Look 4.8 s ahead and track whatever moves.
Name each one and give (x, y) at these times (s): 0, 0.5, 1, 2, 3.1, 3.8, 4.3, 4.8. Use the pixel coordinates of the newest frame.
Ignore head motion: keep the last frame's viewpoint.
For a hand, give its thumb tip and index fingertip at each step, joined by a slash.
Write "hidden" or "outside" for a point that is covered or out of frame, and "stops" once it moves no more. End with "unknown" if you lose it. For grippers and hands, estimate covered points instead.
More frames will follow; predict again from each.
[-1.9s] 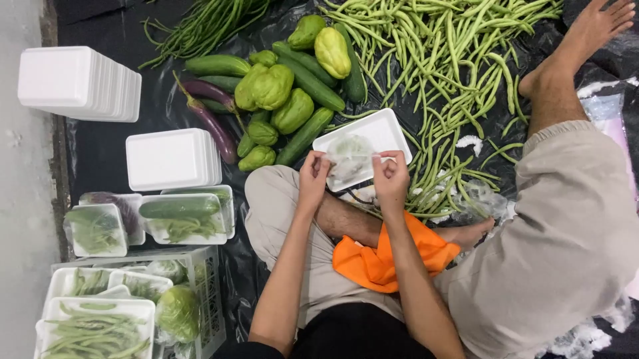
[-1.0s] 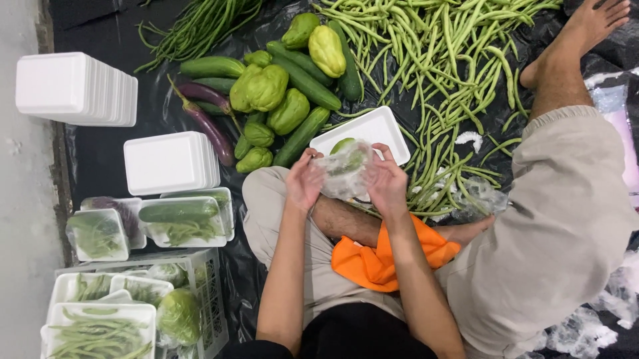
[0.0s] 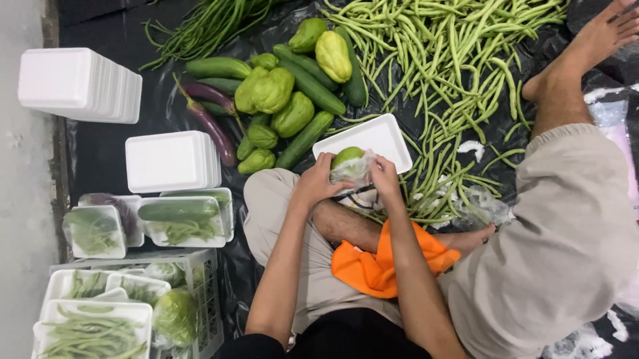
green chayote: (347, 164) (340, 169) (359, 183) (370, 171) (325, 161) (323, 163) (326, 160) (322, 165)
clear plastic wrap: (352, 172) (345, 165) (360, 174) (368, 163) (327, 162) (322, 166) (329, 165) (336, 173)
left hand: (355, 186)/(337, 160) (349, 169)/(343, 164) (358, 171)/(361, 170) (346, 165)/(344, 154) (309, 145)/(324, 143) (302, 145)/(320, 141) (322, 148)/(321, 142) (314, 143)/(318, 139)
right hand: (371, 158)/(366, 155) (363, 151)/(356, 154) (382, 144)/(354, 156) (405, 147)/(372, 143) (322, 172)/(327, 172) (324, 190)/(331, 177) (327, 179)/(331, 175) (350, 171)/(351, 167)

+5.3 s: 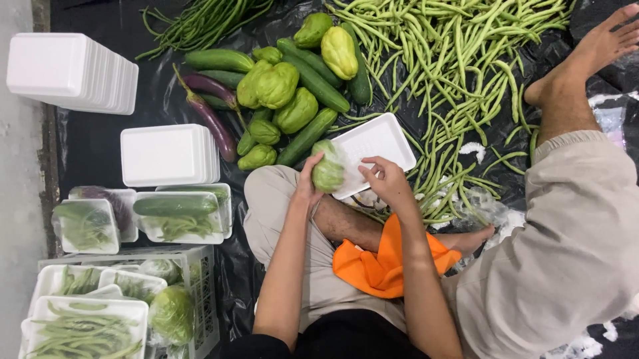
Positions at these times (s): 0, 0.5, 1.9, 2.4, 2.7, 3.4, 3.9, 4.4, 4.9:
green chayote: (326, 169) (326, 163) (334, 164) (337, 169) (343, 169) (334, 160) (338, 168) (348, 166) (345, 171)
clear plastic wrap: (340, 170) (343, 165) (353, 165) (353, 171) (358, 171) (345, 165) (342, 171) (349, 168) (346, 176)
left hand: (319, 156)/(326, 152) (314, 146)/(332, 144) (325, 155)/(329, 141) (326, 157)/(340, 154) (347, 154)/(343, 148) (324, 152)/(337, 150) (327, 153)/(337, 148) (341, 152)/(335, 151) (325, 144)/(344, 154)
right hand: (362, 168)/(362, 162) (366, 160)/(372, 162) (378, 154)/(376, 137) (377, 154)/(357, 142) (379, 157)/(359, 147) (371, 152)/(364, 143) (358, 159)/(357, 156) (362, 153)/(360, 162) (355, 157)/(357, 164)

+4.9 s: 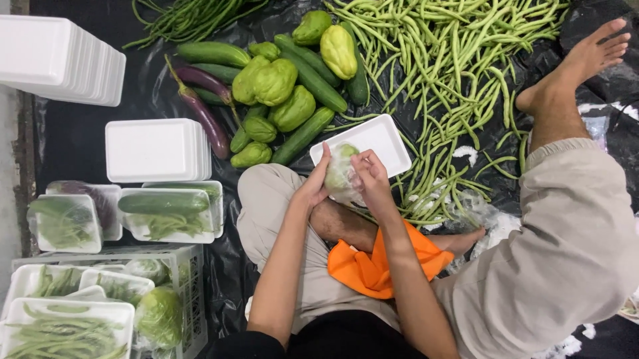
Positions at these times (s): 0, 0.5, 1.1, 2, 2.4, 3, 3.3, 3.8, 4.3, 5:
green chayote: (341, 170) (337, 166) (340, 156) (342, 165) (340, 159) (342, 164) (346, 168) (349, 185) (342, 175) (359, 176)
left hand: (323, 141)/(341, 151) (327, 151)/(343, 153) (324, 150)/(340, 149) (330, 149)/(344, 151) (331, 151)/(335, 145) (337, 152)/(336, 142) (352, 160)/(342, 144) (341, 177)/(351, 173) (344, 165)/(345, 154) (329, 165)/(343, 147)
right hand: (356, 155)/(356, 163) (352, 159)/(358, 160) (350, 176)/(360, 153) (363, 164)/(362, 159) (363, 160)/(356, 152) (369, 158)/(369, 157) (353, 174)/(361, 185) (349, 159)/(353, 157) (359, 176)/(358, 157) (364, 180)/(379, 155)

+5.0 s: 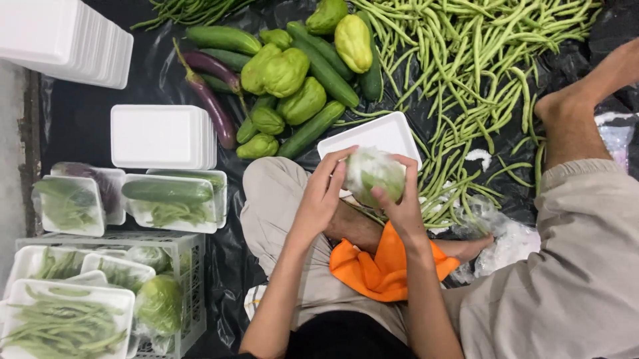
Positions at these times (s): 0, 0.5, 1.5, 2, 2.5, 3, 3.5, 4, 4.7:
green chayote: (377, 179) (342, 184) (250, 186) (174, 213) (149, 258) stops
clear plastic wrap: (372, 176) (335, 180) (246, 192) (175, 216) (152, 259) stops
left hand: (342, 163)/(357, 144) (330, 188)/(320, 164) (226, 222)/(245, 204) (246, 229)/(272, 215) (224, 219)/(236, 196) (254, 201)/(236, 164) (297, 139)/(294, 135) (358, 177)/(351, 155) (353, 167)/(355, 167)
right hand: (376, 180)/(391, 154) (357, 192)/(362, 154) (268, 194)/(278, 157) (179, 226)/(187, 188) (207, 208)/(193, 188) (259, 158)/(254, 132) (326, 159)/(315, 152) (295, 154)/(296, 123) (362, 177)/(348, 185)

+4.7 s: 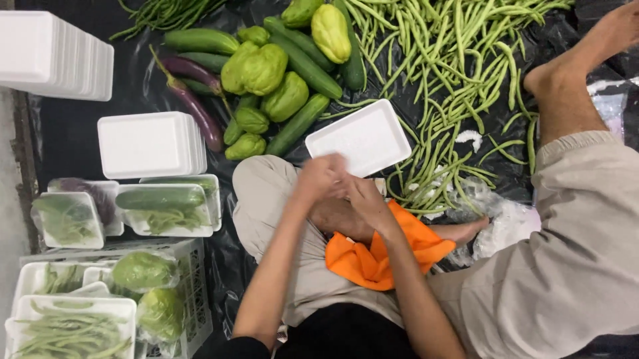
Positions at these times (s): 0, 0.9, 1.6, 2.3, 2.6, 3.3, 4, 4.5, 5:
white foam tray: (358, 143) (359, 165) (353, 170) stops
left hand: (338, 173)/(339, 174) (322, 156)/(315, 142) (329, 160)/(324, 162) (334, 170)/(324, 179) (334, 174)/(325, 177) (329, 170)/(319, 177) (331, 168)/(322, 178) (330, 167)/(322, 178) (313, 151)/(304, 142)
right hand: (346, 182)/(332, 189) (375, 183)/(393, 164) (321, 182)/(332, 163) (273, 227)/(263, 208) (273, 211)/(270, 194) (282, 231)/(277, 204) (271, 240)/(265, 213) (279, 234)/(271, 216) (329, 197)/(315, 183)

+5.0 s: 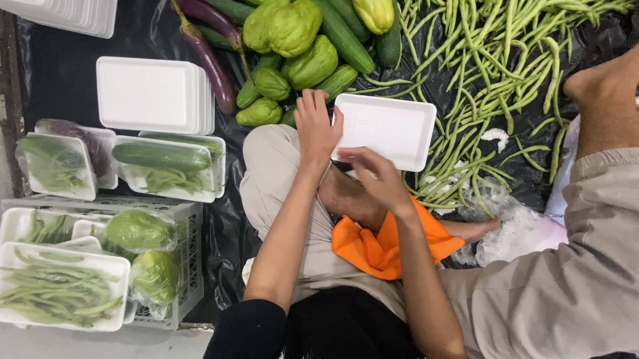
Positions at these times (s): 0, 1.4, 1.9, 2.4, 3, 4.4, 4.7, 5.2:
long purple eggplant: (212, 66) (212, 66) (212, 66) (212, 66) (246, 60) (389, 147) (400, 149) (404, 166)
left hand: (337, 110)/(327, 100) (321, 132)/(326, 127) (217, 121)/(213, 121) (235, 100)/(204, 83) (256, 113)/(245, 103) (341, 122)/(350, 112) (351, 121)/(360, 107) (378, 151)/(384, 115)
right hand: (358, 166)/(341, 151) (354, 108)/(352, 104) (224, 131)/(224, 125) (232, 130)/(225, 118) (276, 94)/(267, 104) (388, 157)/(388, 125) (396, 162)/(399, 124) (400, 178)/(394, 136)

